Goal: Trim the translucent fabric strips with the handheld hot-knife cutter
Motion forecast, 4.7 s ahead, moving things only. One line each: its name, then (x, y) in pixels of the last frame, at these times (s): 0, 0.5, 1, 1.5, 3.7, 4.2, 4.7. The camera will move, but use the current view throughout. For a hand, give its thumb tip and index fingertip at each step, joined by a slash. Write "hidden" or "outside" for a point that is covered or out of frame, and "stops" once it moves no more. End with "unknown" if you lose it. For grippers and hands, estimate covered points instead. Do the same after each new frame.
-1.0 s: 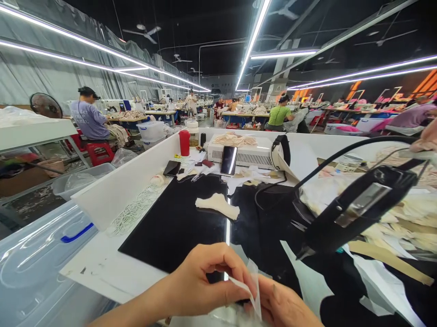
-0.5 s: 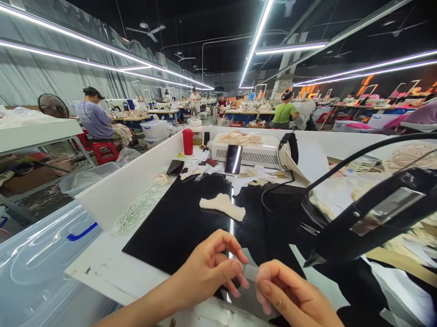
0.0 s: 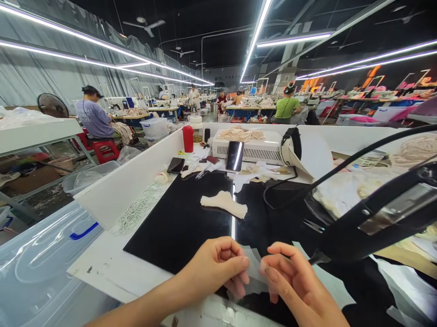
translucent fabric strip: (254, 271) (248, 260) (246, 262) (245, 262) (254, 265) (257, 268) (257, 266)
black handheld hot-knife cutter: (384, 216) (384, 216) (384, 216) (384, 216) hidden (330, 200) (317, 198)
left hand: (258, 261)/(243, 265) (241, 254)/(237, 247) (236, 256)/(232, 262) (235, 257)/(231, 263) (265, 291)/(246, 275) (261, 286)/(250, 274) (260, 287)/(249, 273)
right hand: (269, 260)/(262, 255) (260, 264)/(251, 259) (259, 265)/(249, 260) (257, 265)/(247, 261) unknown

